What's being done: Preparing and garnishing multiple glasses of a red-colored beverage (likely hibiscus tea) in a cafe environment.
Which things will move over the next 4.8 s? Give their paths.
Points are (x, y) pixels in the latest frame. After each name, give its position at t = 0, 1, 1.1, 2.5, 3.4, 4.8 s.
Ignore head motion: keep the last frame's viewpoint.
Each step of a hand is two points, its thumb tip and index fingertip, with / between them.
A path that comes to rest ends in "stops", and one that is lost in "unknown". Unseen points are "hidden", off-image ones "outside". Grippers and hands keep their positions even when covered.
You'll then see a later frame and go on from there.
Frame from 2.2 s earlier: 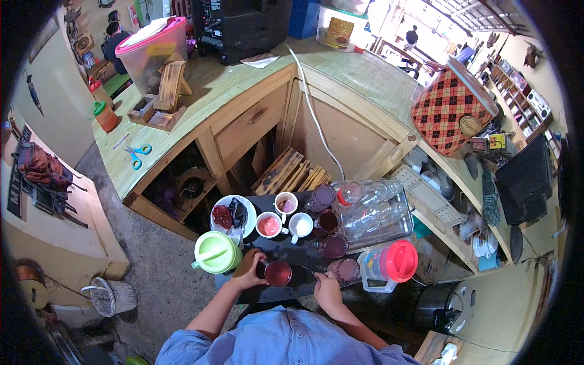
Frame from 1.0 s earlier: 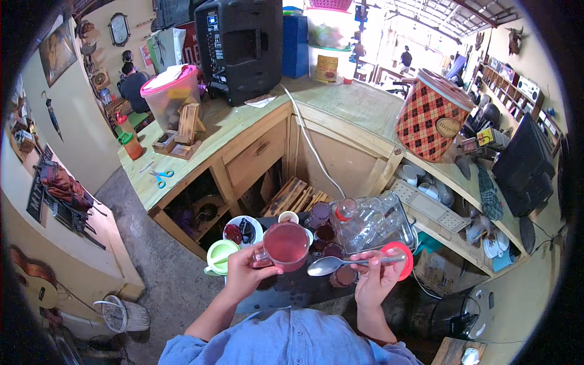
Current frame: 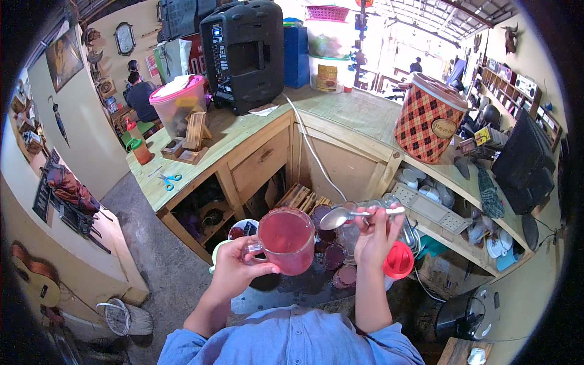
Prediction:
glass mug of red drink: (287, 241) (336, 272) (342, 275) (417, 323) (416, 316) (419, 317)
metal spoon: (360, 214) (372, 263) (377, 264) (441, 268) (465, 276) (447, 280)
left hand: (279, 268)/(272, 236) (313, 296)/(323, 257) (316, 298)/(329, 259) (392, 328)/(414, 305) (390, 321)/(398, 305) (397, 320)/(406, 304)
right hand: (384, 211)/(394, 205) (392, 225)/(393, 213) (397, 223)/(398, 212) (457, 255)/(455, 248) (473, 256)/(477, 253) (445, 274)/(451, 263)

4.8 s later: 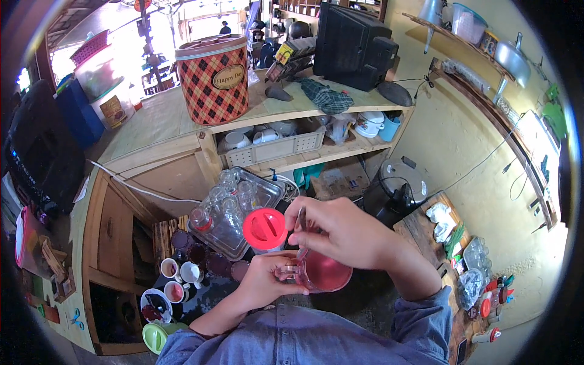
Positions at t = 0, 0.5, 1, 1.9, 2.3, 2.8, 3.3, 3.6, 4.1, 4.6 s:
glass mug of red drink: (325, 271) (318, 243) (302, 254) (293, 279) (288, 281) (277, 279) (245, 277) (218, 297) (186, 306) (181, 302)
metal spoon: (302, 242) (297, 275) (356, 262) (313, 215) (263, 230) (294, 233) (314, 259) (274, 260) (230, 315) (206, 276)
left hand: (305, 290)/(300, 271) (301, 278)/(295, 264) (286, 280)/(256, 271) (275, 306)/(273, 280) (273, 310)/(267, 285) (269, 310)/(249, 297) (246, 303)/(229, 295) (226, 318)/(210, 303) (203, 324)/(189, 319) (196, 320)/(185, 325)
right hand: (293, 239)/(292, 222) (304, 285)/(289, 269) (365, 276)/(364, 271) (312, 188)/(307, 175) (254, 208)/(256, 195) (304, 206)/(309, 200) (326, 236)/(326, 235) (287, 244)/(288, 241) (235, 310)/(246, 305) (210, 271)/(215, 259)

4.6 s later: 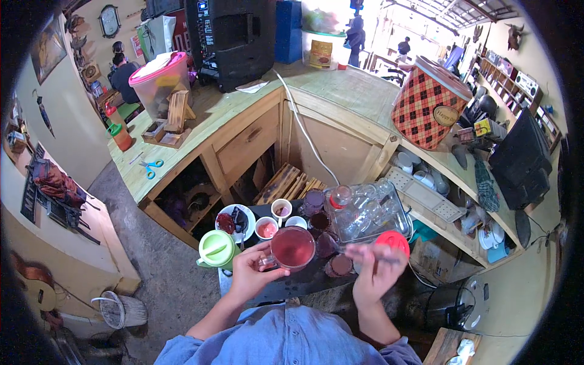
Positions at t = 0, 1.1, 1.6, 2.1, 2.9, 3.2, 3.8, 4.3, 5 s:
glass mug of red drink: (292, 248) (293, 256) (284, 235) (291, 264) (286, 268) (286, 267) (278, 272) stops
metal spoon: (358, 253) (286, 235) (328, 240) (359, 240) (301, 238) (273, 231) (252, 225) (251, 238) (247, 235)
left hand: (288, 271)/(273, 266) (287, 265)/(272, 259) (279, 256)/(264, 253) (285, 278)/(267, 278) (283, 281)/(269, 281) (283, 281)/(273, 279) (282, 280)/(271, 280) (283, 281)/(279, 274) (284, 280)/(279, 276)
right hand: (364, 252)/(382, 248) (291, 243)/(285, 234) (337, 241)/(330, 240) (373, 235)/(379, 233) (318, 238)/(322, 235) (284, 231)/(281, 227) (258, 233)/(256, 231) (247, 249)/(249, 248) (226, 230)/(235, 220)

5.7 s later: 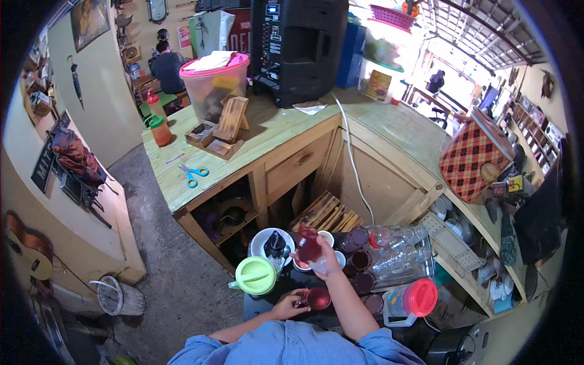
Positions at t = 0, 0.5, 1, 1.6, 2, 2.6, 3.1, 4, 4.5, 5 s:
glass mug of red drink: (317, 298) (314, 298) (312, 291) (322, 294) (325, 297) (324, 298) (324, 306) (321, 313) (324, 321) (328, 323)
plastic bag of red syrup: (309, 248) (357, 298) (358, 306) (376, 303) (376, 304) (375, 306) (380, 307) (380, 306) (380, 309) (387, 306)
left hand: (309, 311)/(300, 306) (306, 310)/(297, 305) (303, 307)/(288, 302) (309, 313)/(295, 304) (312, 314)/(287, 309) (311, 315)/(288, 309) (305, 321)/(279, 314) (301, 326)/(288, 319) (303, 332)/(282, 324) (306, 335)/(303, 323)
right hand: (319, 238)/(305, 233) (367, 286)/(356, 283) (354, 298)/(352, 293) (354, 306)/(363, 293) unknown

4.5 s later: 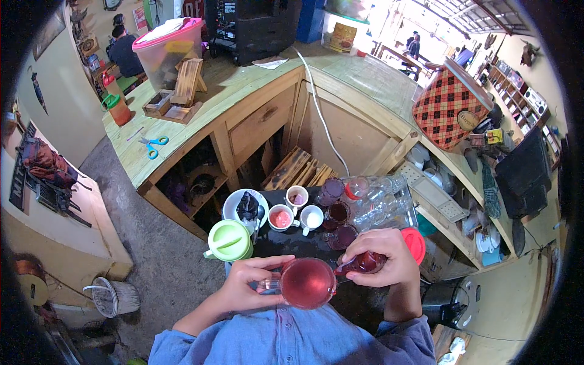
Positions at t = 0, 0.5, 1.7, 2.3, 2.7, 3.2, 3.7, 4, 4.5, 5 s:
glass mug of red drink: (307, 283) (312, 285) (316, 289) (319, 290) (319, 290) (320, 290) (319, 288) stops
plastic bag of red syrup: (365, 263) (369, 259) (366, 258) (358, 257) (355, 250) (345, 260) (345, 254) (351, 258) (335, 258) (345, 252)
left hand: (286, 298)/(262, 292) (290, 301)/(285, 289) (293, 304)/(280, 293) (296, 306)/(281, 295) (295, 308)/(297, 289) (294, 306)/(293, 292) (295, 306)/(294, 290) (295, 304)/(277, 292) (294, 305)/(283, 291) (294, 304)/(282, 291)
right hand: (348, 274)/(348, 259) (354, 270)/(353, 256) (356, 270)/(351, 256) (347, 271)/(340, 256) (345, 262)/(340, 247) (339, 274)/(330, 257) (335, 267)/(329, 249) (339, 269)/(333, 251) (330, 270)/(323, 250) (336, 269)/(324, 247)

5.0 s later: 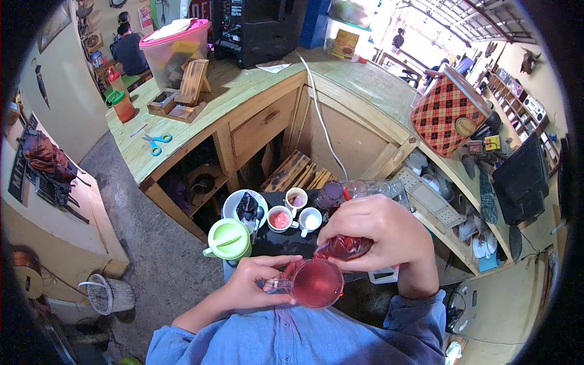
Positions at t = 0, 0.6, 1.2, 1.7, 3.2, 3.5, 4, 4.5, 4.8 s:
glass mug of red drink: (317, 283) (319, 280) (318, 278) (320, 278) (313, 267) (312, 263) (308, 262) (312, 260) (313, 259)
plastic bag of red syrup: (345, 247) (331, 260) (334, 262) (343, 267) (340, 276) (333, 277) (322, 278) (336, 276) (337, 282)
left hand: (293, 301)/(281, 288) (297, 298)/(270, 288) (295, 297)/(271, 288) (297, 298)/(280, 288) (299, 290)/(283, 280) (300, 288)/(295, 270) (300, 289)/(293, 273) (299, 286)/(287, 274) (298, 284)/(280, 276)
right hand: (336, 264)/(325, 242) (329, 270)/(328, 249) (332, 273)/(324, 250) (335, 275)/(326, 251) (329, 281)/(325, 264) (321, 286)/(319, 266) (314, 288)/(310, 269) (327, 284)/(322, 266) (328, 291)/(323, 273)

